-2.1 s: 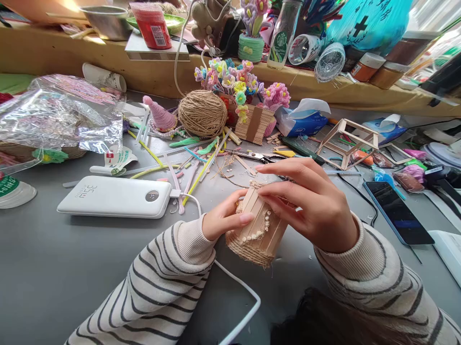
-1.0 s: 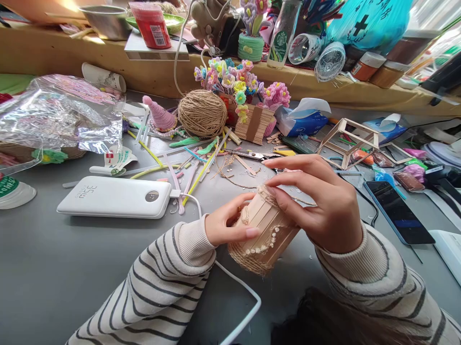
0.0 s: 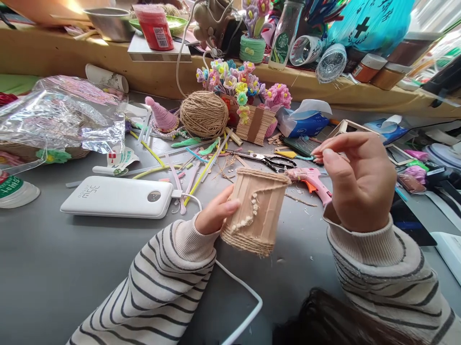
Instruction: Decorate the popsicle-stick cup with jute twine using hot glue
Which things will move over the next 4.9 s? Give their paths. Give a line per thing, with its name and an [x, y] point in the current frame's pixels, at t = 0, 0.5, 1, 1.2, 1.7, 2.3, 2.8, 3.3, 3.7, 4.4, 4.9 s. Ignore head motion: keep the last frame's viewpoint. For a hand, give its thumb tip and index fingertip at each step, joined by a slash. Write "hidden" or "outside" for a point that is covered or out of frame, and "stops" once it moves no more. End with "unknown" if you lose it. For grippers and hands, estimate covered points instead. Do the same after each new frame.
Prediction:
popsicle-stick cup with twine trim: [255, 211] [256, 217] [258, 220] [259, 222] [252, 229] stops
left hand: [244, 202]/[252, 189] [250, 206]/[258, 190] [252, 210]/[257, 190] [253, 213]/[259, 193] [259, 205]/[281, 201] [255, 211]/[267, 193] [255, 211]/[266, 194] [256, 211]/[263, 196] [257, 211]/[262, 197] [257, 213]/[261, 197] [261, 215]/[265, 198]
right hand: [325, 155]/[323, 151] [266, 201]/[261, 200] [278, 189]/[274, 190] [273, 191]/[268, 193] [260, 199]/[257, 201] [259, 200]/[256, 202] [259, 200]/[255, 200] [258, 199]/[256, 201] [260, 199]/[256, 201] [262, 196]/[259, 200] [267, 193]/[263, 196]

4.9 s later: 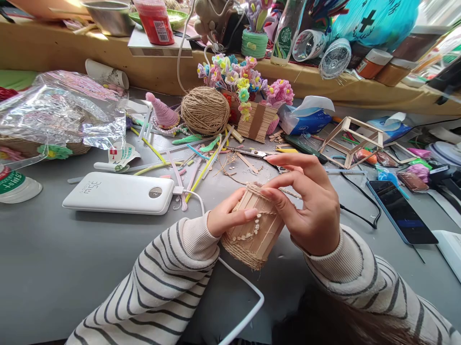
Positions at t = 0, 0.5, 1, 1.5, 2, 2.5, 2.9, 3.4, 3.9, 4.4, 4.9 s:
popsicle-stick cup with twine trim: [254, 226] [255, 225] [256, 223] [246, 198] [232, 178] [230, 179] [230, 178] [229, 176] [235, 150] [249, 144] [249, 142]
left hand: [262, 211]/[266, 195] [258, 212]/[262, 190] [258, 209]/[259, 193] [236, 183]/[250, 171] [236, 189]/[226, 160] [235, 189]/[222, 163] [236, 188]/[223, 161] [219, 174]/[226, 158] [218, 139]/[234, 138] [234, 134]/[251, 134] [241, 151]/[254, 141]
right hand: [268, 189]/[265, 192] [278, 182]/[275, 185] [320, 161]/[311, 169] [309, 165]/[298, 155] [237, 225]/[246, 171] [227, 233]/[238, 175] [226, 231]/[239, 175] [287, 184]/[276, 180] [285, 158]/[278, 155] [258, 176]/[263, 144] [276, 162]/[258, 151]

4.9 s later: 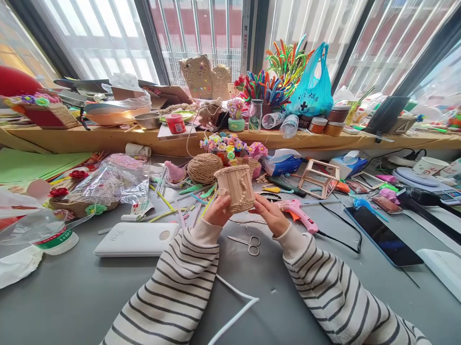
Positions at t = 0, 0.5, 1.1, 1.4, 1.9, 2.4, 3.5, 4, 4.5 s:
popsicle-stick cup with twine trim: [236, 189] [241, 204] [243, 206] [243, 206] [243, 206] [242, 206] [187, 183] [187, 182] [189, 186]
left hand: [230, 196]/[240, 187] [239, 218]/[242, 203] [242, 223]/[244, 205] [242, 224]/[244, 205] [241, 222]/[246, 206] [233, 215]/[247, 201] [171, 193]/[199, 178] [176, 191]/[196, 179] [175, 193]/[197, 179]
right hand: [254, 201]/[244, 194] [262, 200]/[259, 195] [262, 202]/[257, 199] [263, 202]/[258, 200] [262, 202]/[256, 200] [277, 199]/[271, 196] [265, 204]/[266, 211] [240, 212]/[235, 207] [227, 217]/[223, 216]

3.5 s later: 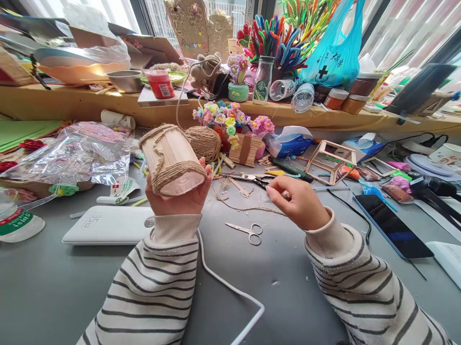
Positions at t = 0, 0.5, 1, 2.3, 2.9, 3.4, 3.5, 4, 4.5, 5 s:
popsicle-stick cup with twine trim: [172, 161] [173, 160] [176, 165] hidden [212, 201] [206, 199] [205, 201] [207, 207] stops
small dried flower sprig: [221, 188] [221, 188] [219, 196] [226, 156] [245, 165] [246, 162] [246, 162] [248, 164] stops
right hand: [271, 191]/[272, 198] [239, 197]/[233, 191] [224, 201]/[220, 201] [243, 191]/[233, 187] [248, 177]/[250, 171] [254, 173]/[255, 168] [254, 174]/[255, 167] [257, 173]/[257, 166] [265, 170]/[264, 173] [271, 162]/[267, 169]

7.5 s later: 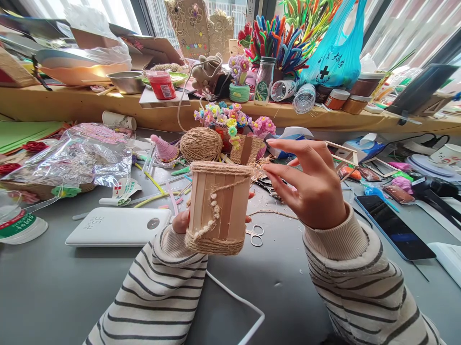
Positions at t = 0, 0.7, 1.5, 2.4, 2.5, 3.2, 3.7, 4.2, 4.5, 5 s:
popsicle-stick cup with twine trim: [218, 208] [220, 208] [221, 207] [222, 206] [223, 207] [224, 206] [223, 207] [220, 205] [218, 202] [216, 198]
small dried flower sprig: [258, 171] [258, 172] [260, 171] [259, 171] [260, 171] [260, 171] [261, 170] [257, 169] [254, 165] [251, 162]
left hand: [187, 212]/[238, 184] [188, 212]/[238, 183] [195, 209]/[240, 185] [195, 208]/[239, 185] [195, 209]/[239, 187] [195, 208]/[243, 185] [195, 209]/[241, 186] [195, 206]/[238, 181] [194, 205]/[237, 181] [188, 201]/[232, 175]
right hand: [273, 172]/[261, 171] [274, 170]/[263, 171] [271, 169]/[262, 171] [270, 168]/[263, 168] [270, 168]/[263, 167] [270, 170]/[260, 167] [278, 163]/[269, 160] [279, 161]/[275, 161] [278, 162]/[273, 162] [282, 162]/[280, 165]

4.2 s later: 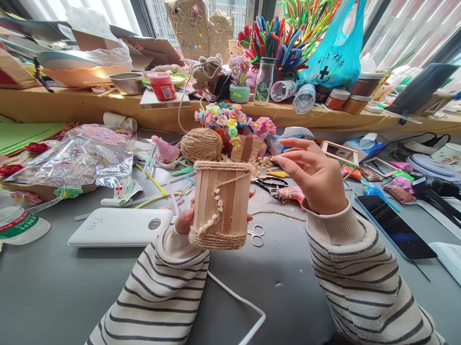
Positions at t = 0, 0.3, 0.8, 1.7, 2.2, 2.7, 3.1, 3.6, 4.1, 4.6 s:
popsicle-stick cup with twine trim: [221, 205] [219, 202] [217, 198] [217, 207] [214, 208] [213, 211] [210, 207] [200, 194] [202, 198] [207, 210]
small dried flower sprig: [258, 169] [254, 165] [251, 162] [254, 168] [253, 169] [253, 170] [250, 165] [238, 155] [242, 158] [251, 173]
left hand: [196, 206]/[239, 182] [196, 205]/[237, 181] [189, 201]/[232, 176] [189, 213]/[238, 183] [188, 211]/[239, 183] [185, 218]/[238, 183] [190, 194]/[236, 183] [178, 185]/[222, 175] [184, 184]/[228, 177] [199, 184]/[239, 188]
right hand: [279, 161]/[275, 161] [279, 162]/[274, 162] [282, 162]/[280, 165] [291, 159]/[287, 161] [302, 160]/[292, 162] [291, 158]/[294, 149] [300, 153]/[291, 148] [304, 144]/[317, 169] [280, 164]/[283, 141] [264, 174]/[265, 174]

